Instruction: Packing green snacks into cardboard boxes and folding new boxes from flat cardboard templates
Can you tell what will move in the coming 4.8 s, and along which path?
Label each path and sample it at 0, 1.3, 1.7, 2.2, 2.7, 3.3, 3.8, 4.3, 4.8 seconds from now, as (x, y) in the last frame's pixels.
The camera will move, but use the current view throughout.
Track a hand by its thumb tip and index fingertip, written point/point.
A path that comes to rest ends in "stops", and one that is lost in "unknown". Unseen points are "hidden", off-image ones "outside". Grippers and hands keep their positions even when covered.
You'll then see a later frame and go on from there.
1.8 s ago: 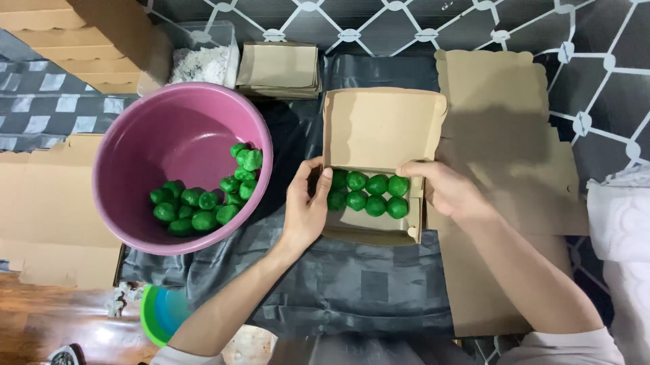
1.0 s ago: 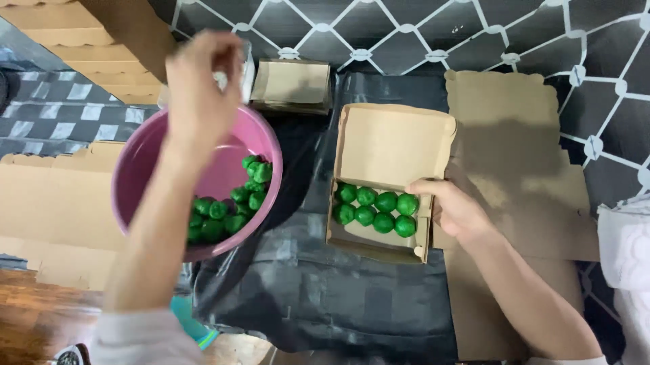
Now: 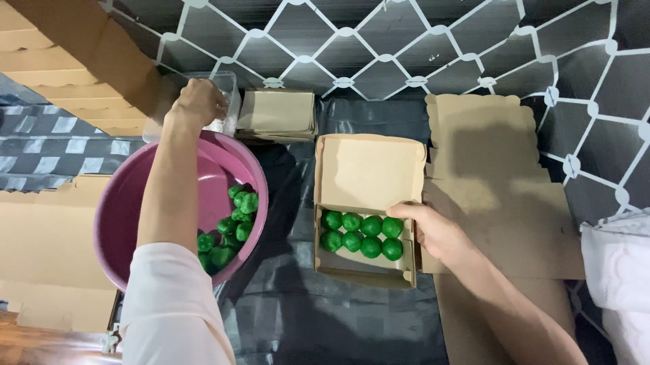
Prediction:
clump of grated coconut: hidden (203, 93) (195, 87) (183, 76) (192, 110) (341, 247) (365, 277) (391, 279) (380, 277)
left hand: (225, 116)/(226, 105) (205, 93)/(200, 83) (195, 88)/(193, 84) (183, 80)/(177, 74) (194, 114)/(191, 105) (341, 246)/(348, 230) (359, 275)/(367, 283) (385, 279)/(396, 281) (349, 280)/(367, 286)
right hand: (368, 200)/(382, 201) (370, 205)/(387, 207) (386, 213)/(380, 196) (387, 214)/(381, 193) (386, 211)/(386, 201) (376, 202)/(386, 200) (379, 205)/(390, 196) (382, 215)/(399, 196) (384, 211)/(397, 195)

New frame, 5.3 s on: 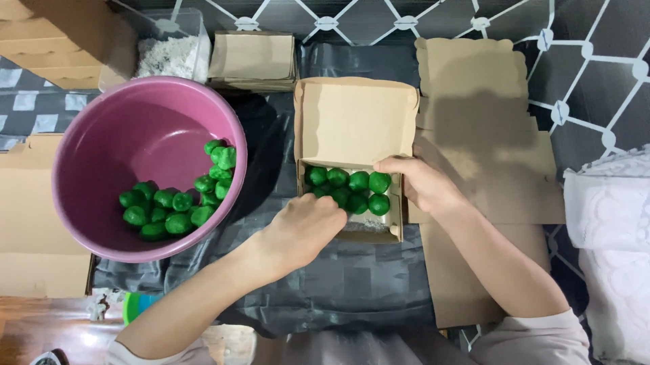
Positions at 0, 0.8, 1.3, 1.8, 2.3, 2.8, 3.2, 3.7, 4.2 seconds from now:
left hand: (312, 223)/(317, 238) (308, 220)/(322, 236) (352, 232)/(347, 242) (366, 221)/(373, 228) (375, 227)/(378, 234) (353, 220)/(362, 221) (165, 27)/(170, 22) (168, 56)/(168, 52) (161, 34)/(163, 27)
right hand: (360, 153)/(372, 150) (363, 158)/(374, 159) (356, 155)/(370, 152) (358, 152)/(366, 153) (356, 157)/(365, 148) (347, 152)/(374, 140) (371, 166)/(366, 149) stops

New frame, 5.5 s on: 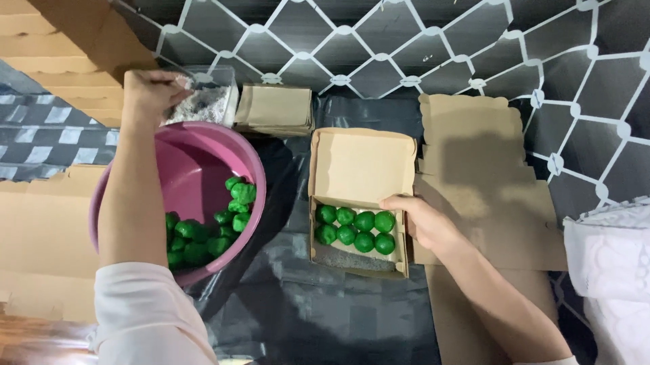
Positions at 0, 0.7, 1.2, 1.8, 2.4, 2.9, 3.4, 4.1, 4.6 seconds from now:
clump of grated coconut: (186, 84) (198, 131) (316, 235) hidden hidden hidden hidden hidden hidden
left hand: (189, 86)/(183, 78) (194, 134)/(200, 125) (313, 233)/(322, 222) (314, 265)/(322, 278) (321, 262)/(325, 280) (348, 264)/(345, 275) (374, 265)/(370, 276) (316, 256)/(317, 266) (312, 253)/(319, 269)
right hand: (372, 194)/(385, 197) (377, 205)/(378, 189) (370, 199)/(378, 195) (363, 199)/(375, 185) (358, 203)/(375, 192) (357, 199)/(382, 181) (365, 206)/(378, 181) (363, 205)/(379, 180) (357, 202)/(383, 175)

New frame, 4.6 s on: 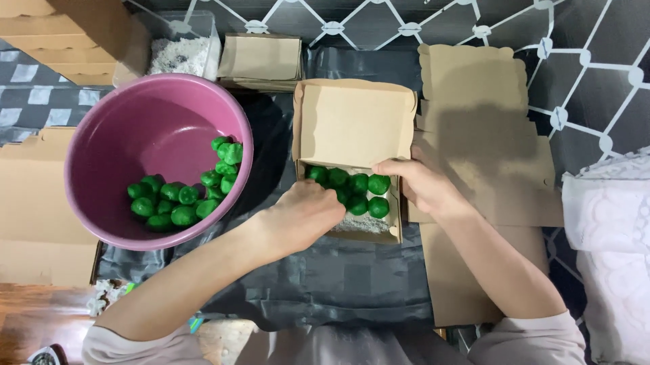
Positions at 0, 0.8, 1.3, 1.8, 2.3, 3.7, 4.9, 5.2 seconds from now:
left hand: (306, 214)/(314, 231) (358, 238)/(372, 240) (354, 235)/(356, 238) (353, 227)/(352, 237) (346, 234)/(349, 238) (349, 238)/(339, 248) (341, 228)/(341, 237) (355, 230)/(369, 235)
right hand: (353, 157)/(380, 131) (359, 159)/(378, 134) (354, 158)/(377, 140) (368, 142)/(378, 119) (393, 208)/(379, 208) (371, 202)/(360, 193) (396, 190)/(388, 187) (392, 200)/(387, 194)

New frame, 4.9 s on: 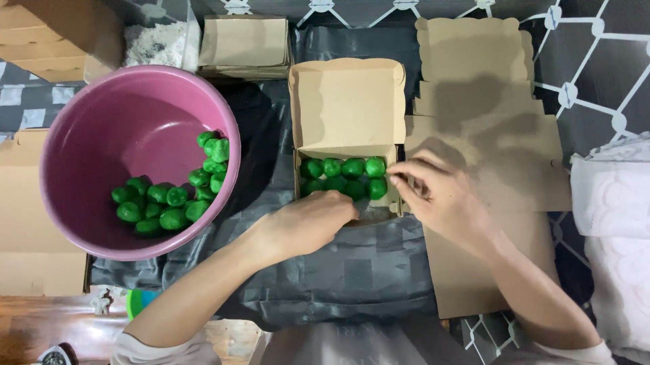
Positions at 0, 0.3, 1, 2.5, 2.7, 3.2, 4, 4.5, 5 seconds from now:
left hand: (340, 224)/(340, 234) (354, 225)/(370, 229) (330, 219)/(349, 222) (339, 212)/(338, 226) (345, 208)/(340, 225) (356, 208)/(354, 224) (319, 208)/(320, 220) (333, 190)/(337, 201) (353, 212)/(356, 218)

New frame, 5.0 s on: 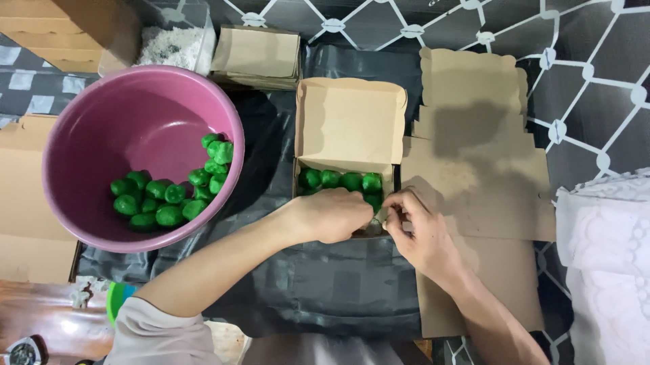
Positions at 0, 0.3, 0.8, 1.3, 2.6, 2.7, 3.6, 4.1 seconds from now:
left hand: (345, 225)/(347, 231) (359, 226)/(360, 232) (317, 204)/(338, 220) (139, 1)/(150, 4) (161, 46)/(167, 26) (146, 16)/(157, 18) (177, 11)/(165, 25) (142, 37)/(157, 35)

